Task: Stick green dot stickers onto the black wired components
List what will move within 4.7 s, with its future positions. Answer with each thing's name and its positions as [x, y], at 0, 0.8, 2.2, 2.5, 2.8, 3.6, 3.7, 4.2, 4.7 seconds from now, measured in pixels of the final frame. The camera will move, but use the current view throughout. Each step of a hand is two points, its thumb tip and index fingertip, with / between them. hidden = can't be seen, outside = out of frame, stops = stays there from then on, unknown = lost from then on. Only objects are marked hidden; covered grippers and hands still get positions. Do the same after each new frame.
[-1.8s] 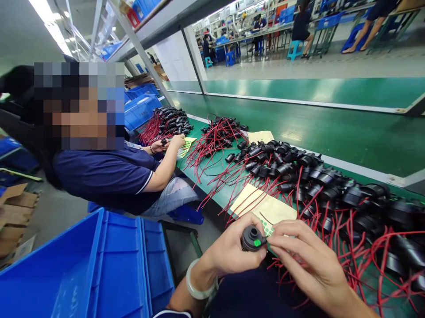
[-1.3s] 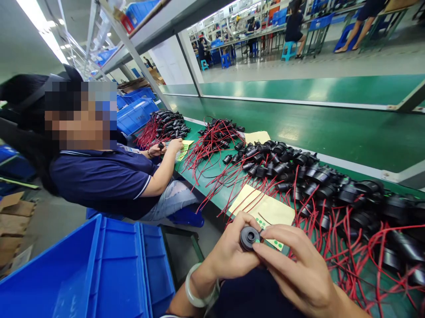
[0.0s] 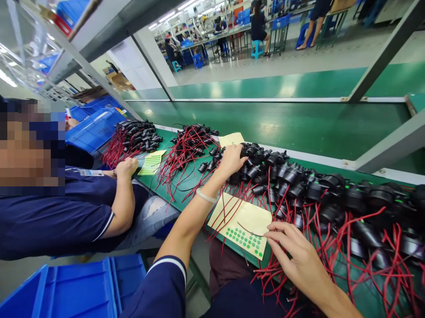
black wired component: hidden hidden [188, 143] [170, 166] [197, 203] [198, 224] [199, 223] [198, 224] [200, 227]
left hand: [246, 158]/[243, 150] [225, 181]/[223, 169] [192, 148]/[187, 138] [179, 173]/[171, 160] [200, 210]/[199, 197] [206, 231]/[207, 216] [206, 231]/[207, 216] [204, 230]/[205, 215] [207, 233]/[206, 219]
right hand: [271, 239]/[264, 237] [241, 231]/[236, 233] [247, 233]/[235, 233] [239, 224]/[233, 231] [219, 219]/[212, 225] [214, 233]/[203, 224] [213, 233]/[204, 225] [219, 240]/[199, 234] [215, 237]/[207, 236]

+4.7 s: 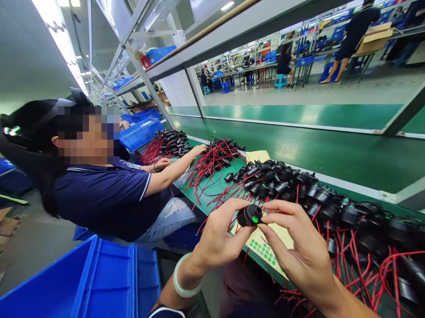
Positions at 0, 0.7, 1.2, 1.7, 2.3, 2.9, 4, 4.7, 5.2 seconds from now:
black wired component: [250, 216] [255, 214] [292, 172] [292, 174] hidden hidden hidden hidden hidden
black wired component: hidden hidden hidden hidden hidden [224, 165] [251, 177] [258, 194] [258, 194]
left hand: [251, 225]/[255, 210] [255, 223]/[260, 209] [291, 177]/[289, 171] [294, 182]/[289, 170] [234, 174]/[232, 169] [227, 169]/[226, 166] [259, 180]/[251, 171] [263, 197]/[259, 188] [262, 197]/[260, 188]
right hand: [265, 225]/[262, 220] [268, 223]/[261, 218] [291, 240]/[283, 236] [266, 239]/[263, 242] [261, 244]/[251, 244] [261, 242]/[250, 241] [276, 189]/[272, 195] [275, 200]/[268, 201] [274, 202]/[268, 197]

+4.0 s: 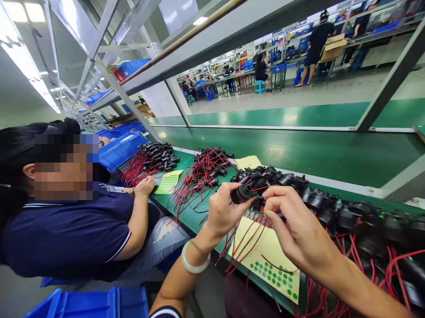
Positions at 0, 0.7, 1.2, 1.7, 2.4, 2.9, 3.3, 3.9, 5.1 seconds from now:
black wired component: [242, 193] [252, 218] [251, 218] [251, 220] [254, 231] [257, 238] [254, 235] [248, 231] [237, 177]
green dot sticker: hidden hidden hidden hidden [260, 231] [265, 241] [259, 237] [250, 231] hidden
left hand: [251, 196]/[241, 188] [257, 219]/[252, 211] [256, 220]/[252, 210] [256, 224]/[251, 213] [266, 240]/[252, 224] [264, 246]/[256, 228] [260, 246]/[254, 229] [262, 243]/[246, 227] [244, 180]/[239, 173]
right hand: [271, 210]/[267, 218] [272, 227]/[264, 229] [270, 228]/[263, 223] [271, 226]/[264, 225] [279, 242]/[269, 239] [268, 243]/[273, 239] [272, 250]/[261, 246] [281, 253]/[268, 245] [261, 262]/[257, 267]

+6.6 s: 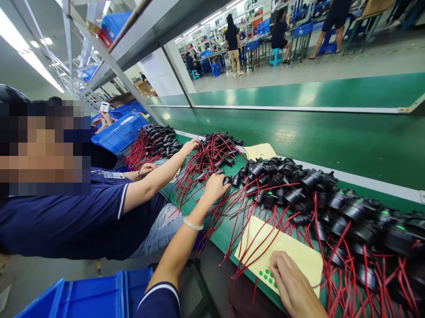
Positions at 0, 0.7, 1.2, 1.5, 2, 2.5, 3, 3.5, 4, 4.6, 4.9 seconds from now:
black wired component: hidden hidden hidden [216, 154] [255, 261] [246, 279] [198, 267] [217, 290] [240, 289] [252, 305] [253, 304]
left hand: [229, 184]/[226, 182] [230, 167]/[230, 164] [234, 160]/[229, 158] [221, 159]/[217, 149] [265, 269]/[261, 257] [270, 299]/[250, 270] [195, 276]/[205, 248] [228, 309]/[222, 272] [246, 302]/[243, 274] [256, 309]/[258, 283] [256, 308]/[259, 284]
right hand: [273, 267]/[272, 276] [272, 267]/[271, 275] [275, 267]/[274, 276] [289, 263]/[288, 274] outside outside [284, 279]/[283, 285] [270, 270]/[269, 275] [277, 288]/[277, 296] outside outside/[259, 313]

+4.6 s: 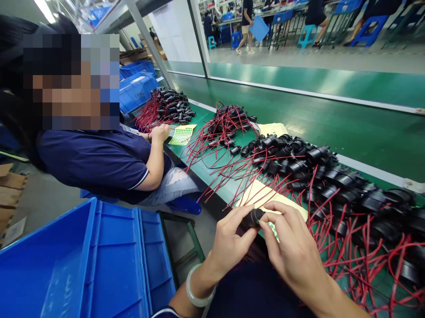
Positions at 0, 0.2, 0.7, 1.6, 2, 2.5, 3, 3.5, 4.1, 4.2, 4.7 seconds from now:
black wired component: [252, 219] [253, 218] [253, 217] [252, 219] [259, 223] [260, 224] [265, 220] [270, 218] [267, 223] [262, 221] [270, 228]
green dot sticker: hidden hidden hidden [255, 221] [262, 227] [261, 227] [262, 221] [264, 223] [265, 225] [266, 226] [273, 233]
left hand: [252, 226]/[258, 209] [253, 225]/[259, 209] [252, 225]/[259, 209] [252, 223]/[254, 209] [254, 228]/[259, 213] [257, 231]/[261, 213] [266, 229]/[268, 209] [258, 223]/[272, 209] [256, 227]/[271, 214] [258, 227]/[265, 212] [265, 233]/[270, 217]
right hand: [265, 224]/[260, 222] [266, 223]/[259, 219] [266, 224]/[259, 217] [271, 238]/[263, 228] [269, 234]/[264, 233] [268, 233]/[274, 217] [279, 235]/[277, 221] [294, 230]/[275, 221] [287, 239]/[272, 233] [301, 241]/[287, 235] [301, 246]/[285, 236]

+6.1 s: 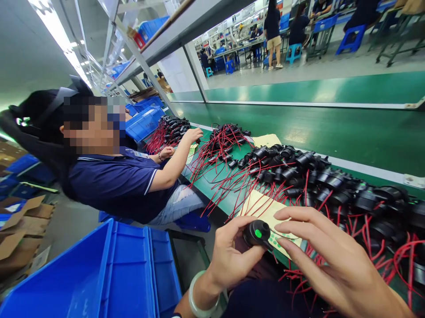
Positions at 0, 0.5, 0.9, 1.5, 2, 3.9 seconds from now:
black wired component: [257, 234] [264, 246] [266, 249] [267, 247] [261, 235] outside
green dot sticker: [258, 233] [263, 241] [267, 244] [267, 242] [265, 236] outside
left hand: [263, 245]/[262, 223] [269, 262]/[275, 233] [274, 268]/[278, 235] [276, 264]/[277, 235] [265, 245]/[264, 223] unknown
right hand: [288, 241]/[276, 233] [273, 268]/[264, 240] [273, 273]/[267, 251] [276, 269]/[275, 258] [292, 258]/[273, 248] outside

